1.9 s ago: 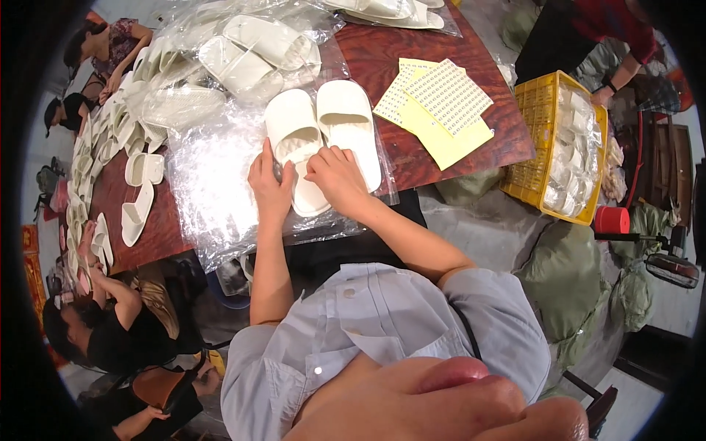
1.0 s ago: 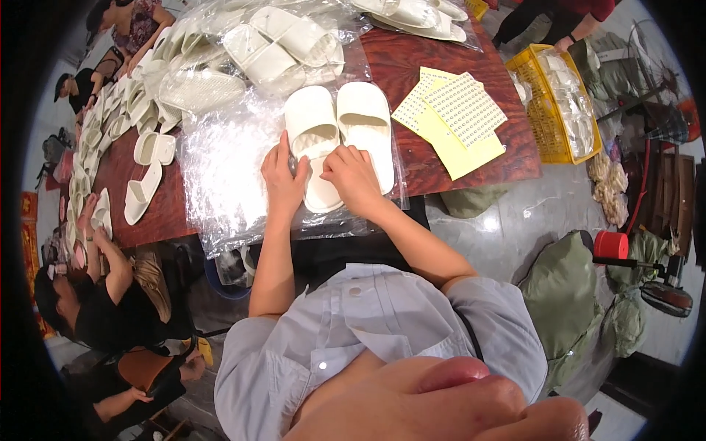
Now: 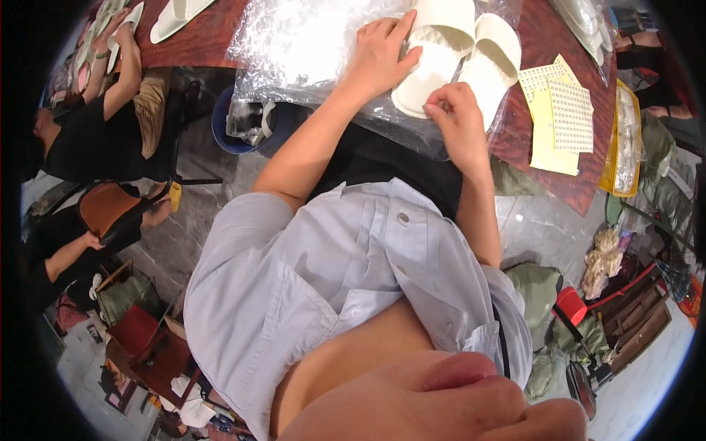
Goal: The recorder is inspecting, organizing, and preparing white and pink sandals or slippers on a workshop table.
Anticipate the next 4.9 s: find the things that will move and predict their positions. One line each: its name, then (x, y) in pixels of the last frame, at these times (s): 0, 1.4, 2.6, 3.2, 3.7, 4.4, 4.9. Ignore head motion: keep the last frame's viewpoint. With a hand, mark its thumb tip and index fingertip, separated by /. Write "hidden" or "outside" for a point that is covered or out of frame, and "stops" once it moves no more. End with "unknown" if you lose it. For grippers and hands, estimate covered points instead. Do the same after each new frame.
white slide slipper: (435, 53) (432, 46) (450, 6) hidden hidden hidden hidden
white slide slipper: (490, 64) (492, 56) outside hidden hidden hidden hidden
sheet of size stickers: (571, 116) (571, 116) (571, 116) (571, 116) (571, 116) (571, 116) (588, 107)
left hand: (420, 52)/(414, 14) (411, 53)/(407, 15) (466, 110)/(471, 79) (469, 118)/(479, 86) (456, 117)/(469, 84) (438, 109)/(456, 79) (440, 108)/(458, 78)
right hand: (428, 110)/(433, 104) (452, 77)/(460, 62) (474, 5)/(475, 0) outside (614, 104)/(617, 93) (545, 136)/(569, 125) (570, 120)/(571, 121)

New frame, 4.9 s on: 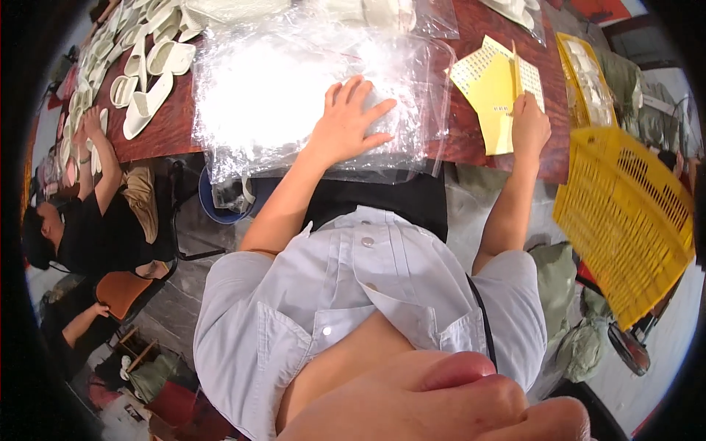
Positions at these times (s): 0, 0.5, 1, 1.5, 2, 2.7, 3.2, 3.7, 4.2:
white slide slipper with size sticker: hidden hidden hidden outside (381, 141) (303, 101) (337, 83) (342, 83) (314, 105)
white slide slipper with size sticker: hidden hidden hidden outside (412, 141) (338, 75) (341, 58) (343, 56) (326, 73)
clear plastic bag: hidden hidden hidden outside (407, 168) (332, 85) (361, 65) (358, 66) (355, 83)
sheet of size stickers: (525, 79) (441, 108) stops
left hand: (389, 137)/(396, 103) (394, 138)/(398, 104) (404, 137)/(406, 103) (408, 132)/(423, 92) (396, 107)/(401, 84) (411, 114)/(408, 73) (427, 119)/(423, 99) (427, 127)/(425, 115) (435, 213)/(469, 192)
right hand: (519, 99)/(522, 99) outside (392, 1)/outside outside (427, 121)/(422, 105) (320, 129)/(292, 85) (420, 47)/(417, 15) (432, 88)/(424, 42) (438, 85)/(422, 86)

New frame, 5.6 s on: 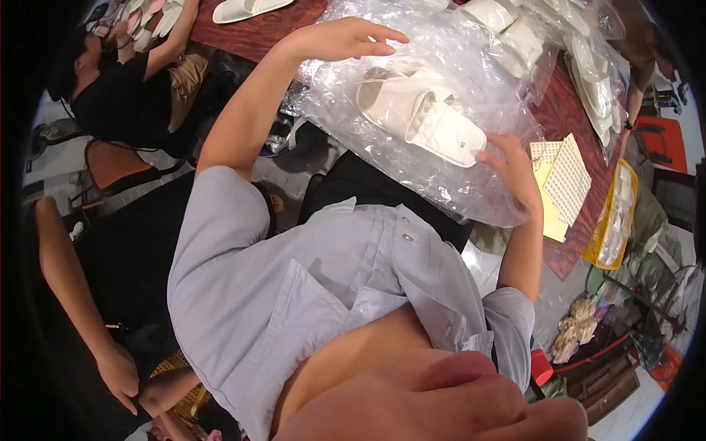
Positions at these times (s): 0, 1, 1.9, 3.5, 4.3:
white slide slipper with size sticker: (419, 119) (419, 119) (394, 133) (473, 154) (534, 183)
white slide slipper with size sticker: (425, 86) (425, 86) (411, 87) (506, 107) (578, 157)
clear plastic bag: (441, 127) (444, 130) (416, 119) (431, 111) (378, 84)
left hand: (391, 54)/(406, 39) (387, 10)/(384, 10) (380, 26)/(377, 18) (405, 45)/(422, 26) (458, 129)/(470, 100)
right hand: (481, 160)/(486, 136) (515, 158)/(529, 132) (429, 122)/(423, 93) (480, 133)/(477, 109) (554, 173)/(562, 151)

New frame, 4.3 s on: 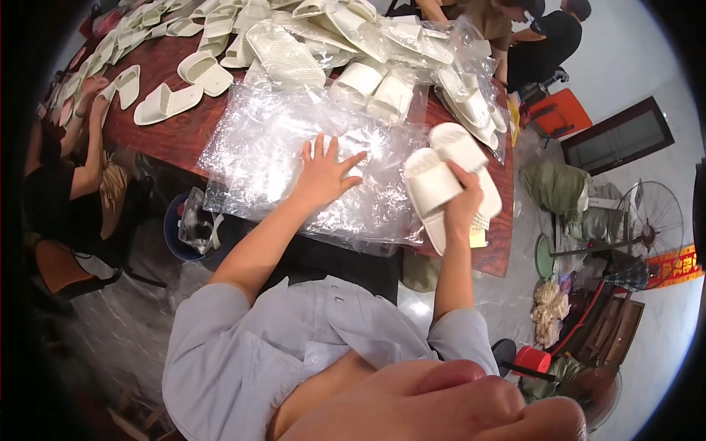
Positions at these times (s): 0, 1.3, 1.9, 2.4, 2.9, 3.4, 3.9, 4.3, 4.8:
white slide slipper with size sticker: (435, 196) (368, 166) (355, 174) (355, 179) (349, 178) (354, 178) (355, 178) (353, 182) (345, 180)
white slide slipper with size sticker: (466, 160) (397, 146) (393, 149) (394, 155) stops
left hand: (360, 180)/(364, 153) (352, 169)/(351, 141) (328, 145)/(331, 129) (342, 157)/(335, 148) (338, 157)/(326, 150) (343, 159)/(333, 152) (343, 159)/(333, 149) (341, 162)/(334, 149) (335, 157)/(327, 150)
right hand: (453, 184)/(452, 164) (380, 162)/(380, 140) (376, 187)/(385, 161) (394, 190)/(395, 181) (371, 219)/(371, 210) (370, 218)/(374, 211) (370, 215)/(375, 209) (368, 218)/(375, 211) (365, 219)/(370, 213)

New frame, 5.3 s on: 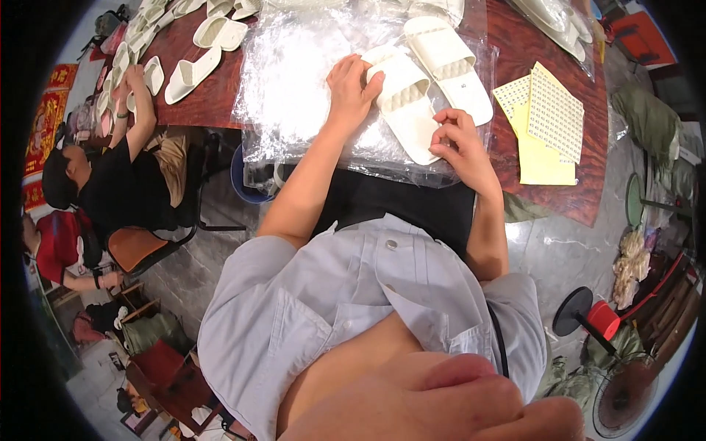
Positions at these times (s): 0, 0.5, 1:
right hand: (434, 151)/(438, 145) (430, 142)/(436, 128) (449, 123)/(450, 113)

